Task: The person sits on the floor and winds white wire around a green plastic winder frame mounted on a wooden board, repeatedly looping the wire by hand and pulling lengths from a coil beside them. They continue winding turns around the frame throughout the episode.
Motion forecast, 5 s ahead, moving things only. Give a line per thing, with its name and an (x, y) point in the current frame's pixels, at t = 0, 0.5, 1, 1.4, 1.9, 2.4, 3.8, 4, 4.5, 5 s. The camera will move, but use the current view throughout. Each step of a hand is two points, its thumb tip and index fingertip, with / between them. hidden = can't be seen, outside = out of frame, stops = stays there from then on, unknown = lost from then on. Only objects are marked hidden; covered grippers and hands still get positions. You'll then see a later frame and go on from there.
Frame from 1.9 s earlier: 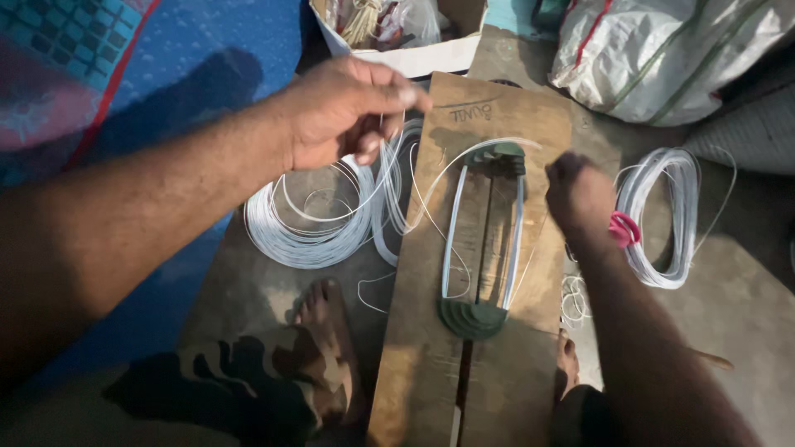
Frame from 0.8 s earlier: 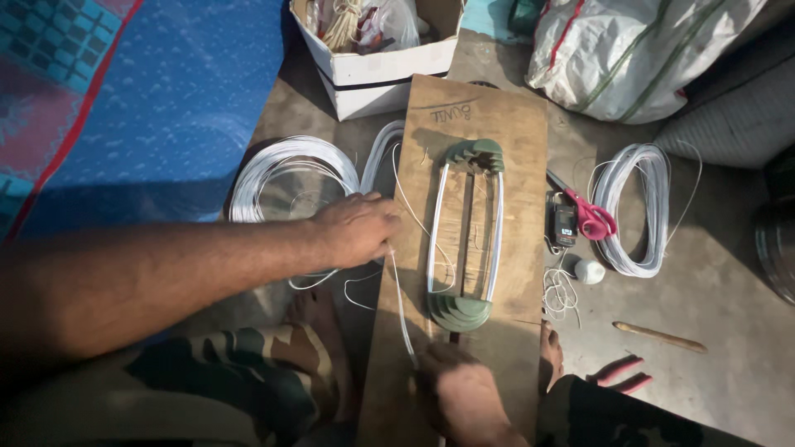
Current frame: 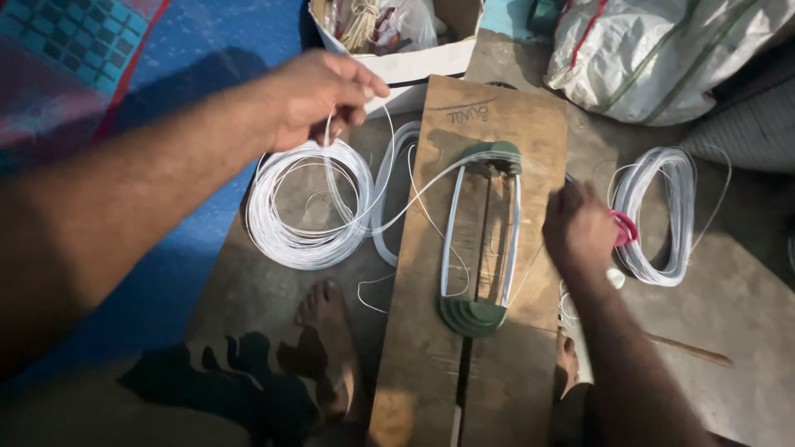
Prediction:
white wire strand: (416, 196) (410, 181) (394, 225) (456, 252) (407, 214) (395, 174) (433, 173) (431, 177) (401, 152) (419, 276)
left hand: (362, 97)/(378, 97) (370, 91)/(398, 89) (420, 150)/(402, 123) (428, 220)/(412, 227) (337, 235)/(342, 232) (358, 111)/(335, 75) (441, 123)/(433, 98) (435, 97)/(411, 87) (435, 92)/(413, 87) (421, 261)/(417, 252)
right hand: (550, 191)/(562, 195) (477, 131)/(482, 130) (429, 331)/(429, 318) (496, 332)/(504, 333) (534, 225)/(542, 232) (503, 141)/(506, 143) (540, 228)/(548, 234) (545, 158)/(553, 155) (455, 157)/(460, 149) (424, 337)/(425, 332)

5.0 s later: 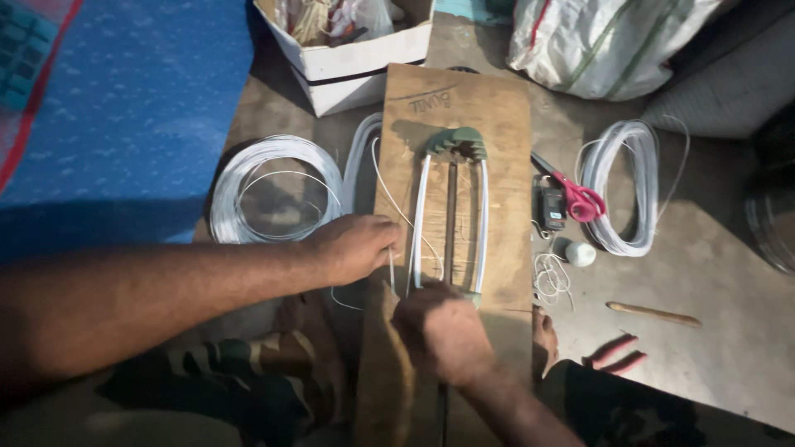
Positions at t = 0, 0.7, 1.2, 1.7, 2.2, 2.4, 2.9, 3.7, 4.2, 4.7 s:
white wire strand: (393, 271) (390, 259) (399, 219) (405, 160) (376, 171) (391, 217) (409, 203) (418, 143) (390, 193) (369, 240)
left hand: (394, 255)/(390, 246) (322, 257)/(334, 210) (339, 182)/(320, 186) (358, 108)/(364, 110) (352, 97)/(353, 98) (376, 146)/(376, 148) (342, 90)/(351, 93) (391, 88)/(356, 83) (391, 167)/(367, 155) (408, 134)/(391, 109)
right hand: (402, 331)/(403, 326) (489, 299)/(495, 302) (504, 229)/(514, 235) (473, 124)/(469, 135) (414, 193)/(422, 192) (412, 324)/(405, 308) (498, 293)/(502, 308) (530, 134)/(538, 139) (433, 128)/(450, 122) (413, 348)/(407, 335)

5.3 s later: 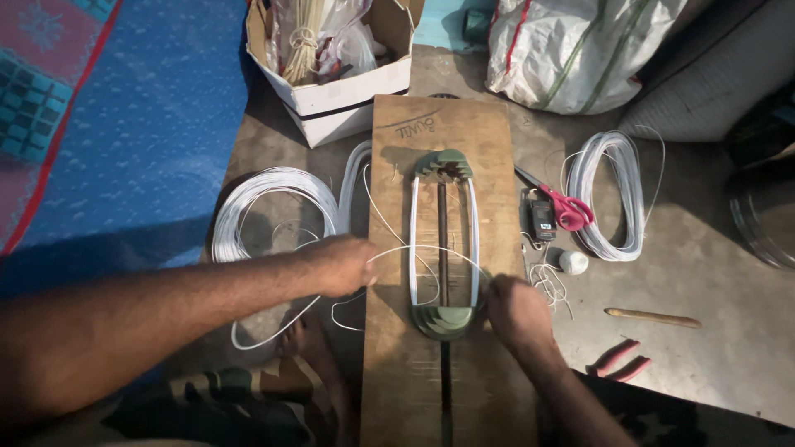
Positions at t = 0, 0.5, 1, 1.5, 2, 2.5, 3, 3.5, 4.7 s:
white wire strand: (422, 246) (421, 172) (363, 192) (394, 293) (410, 258) (422, 170) (362, 166) (389, 290) (358, 182)
left hand: (376, 278)/(363, 270) (357, 185)/(364, 179) (343, 146)/(338, 137) (397, 232)/(369, 232) (359, 318)/(347, 317) (359, 178)/(361, 175) (338, 147)/(331, 141) (340, 223)/(338, 222) (336, 120)/(319, 113)
right hand: (486, 287)/(495, 294) (481, 150)/(479, 154) (402, 224)/(406, 224) (416, 385)/(426, 372) (492, 298)/(500, 306) (478, 148)/(488, 152) (395, 187)/(399, 183) (433, 389)/(433, 375) (411, 152)/(419, 139)

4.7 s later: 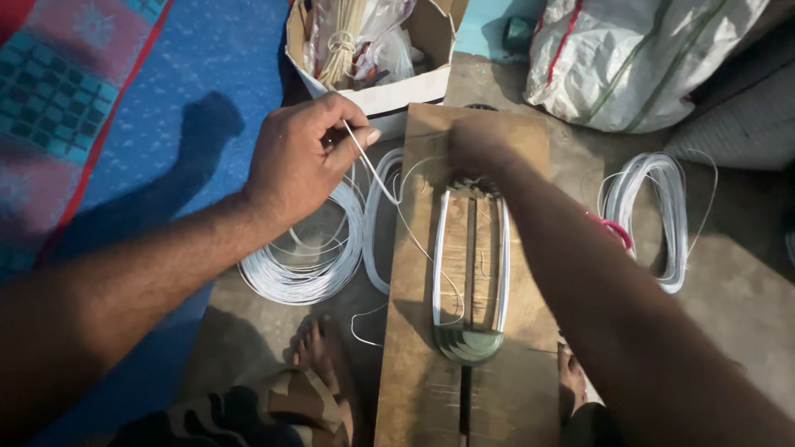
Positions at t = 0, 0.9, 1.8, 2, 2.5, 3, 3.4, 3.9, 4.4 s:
white wire strand: (388, 192) (434, 256) (398, 191) (381, 200) (411, 292) (420, 242) (412, 211) (383, 177) (398, 297)
left hand: (373, 132)/(356, 124) (353, 228)/(370, 224) (355, 167)/(363, 148) (364, 150)/(353, 135) (408, 213)/(384, 200) (354, 204)/(366, 201) (331, 108)/(353, 87) (364, 127)/(343, 110) (354, 199)/(359, 175)
right hand: (442, 164)/(452, 151) (509, 346)/(515, 349) (468, 158)/(473, 155) (435, 172)/(438, 165) (433, 406)/(438, 391) (522, 311)/(529, 320) (523, 170)/(533, 173) (423, 199)/(425, 180) (444, 406)/(445, 395)

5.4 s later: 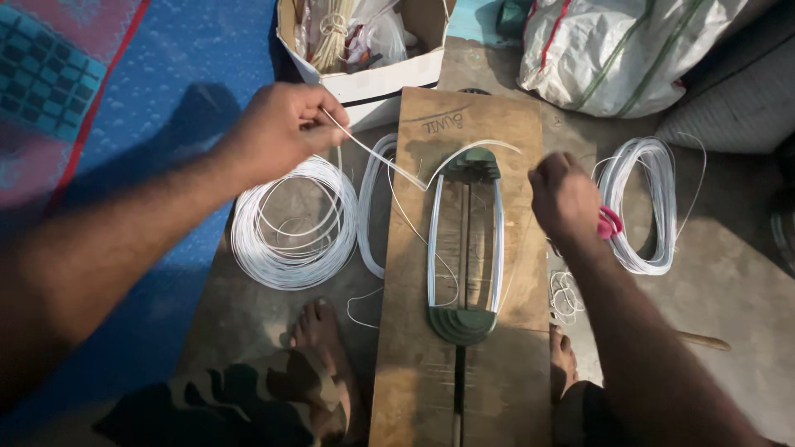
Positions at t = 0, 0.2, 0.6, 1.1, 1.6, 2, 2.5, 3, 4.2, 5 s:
white wire strand: (422, 186) (414, 151) (371, 173) (371, 296) (386, 276) (408, 230) (393, 186) (387, 249) (431, 166) (374, 249)
left hand: (342, 135)/(344, 124) (355, 141)/(340, 135) (343, 158)/(332, 151) (350, 229)/(353, 214) (326, 203)/(313, 208) (338, 136)/(341, 145) (352, 124)/(354, 139) (366, 154)/(358, 177) (378, 178)/(384, 167) (347, 215)/(352, 199)
right hand: (529, 170)/(541, 170) (485, 150)/(489, 155) (424, 184)/(423, 179) (417, 373)/(403, 349) (511, 321)/(518, 329) (534, 184)/(545, 187) (447, 143)/(463, 135) (417, 361)/(402, 339) (491, 146)/(501, 144) (410, 292)/(422, 290)

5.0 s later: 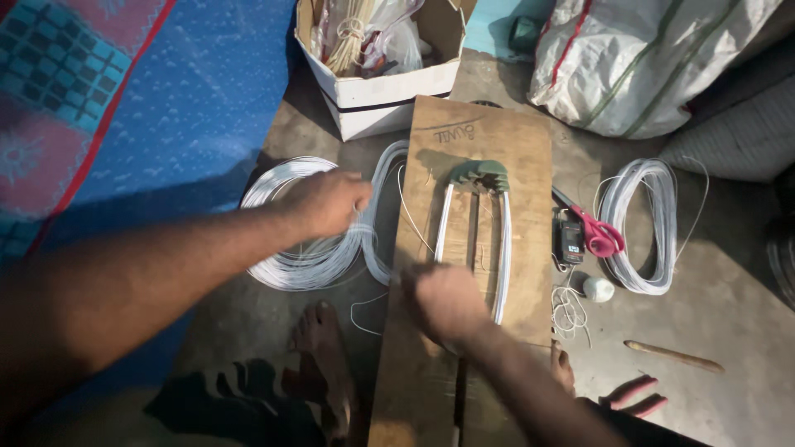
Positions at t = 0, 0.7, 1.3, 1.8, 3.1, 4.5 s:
white wire strand: (379, 255) (388, 272) (371, 323) (442, 199) (387, 186) (433, 146)
left hand: (353, 219)/(359, 203) (362, 275)/(359, 253) (357, 163)/(372, 159) (386, 159)/(366, 151) (390, 219)/(386, 217) (365, 107)/(373, 97)
right hand: (413, 300)/(425, 299) (399, 290)/(412, 291) (461, 415)/(460, 395) (520, 270)/(529, 273) (430, 185)/(428, 183) (537, 242)/(546, 247)

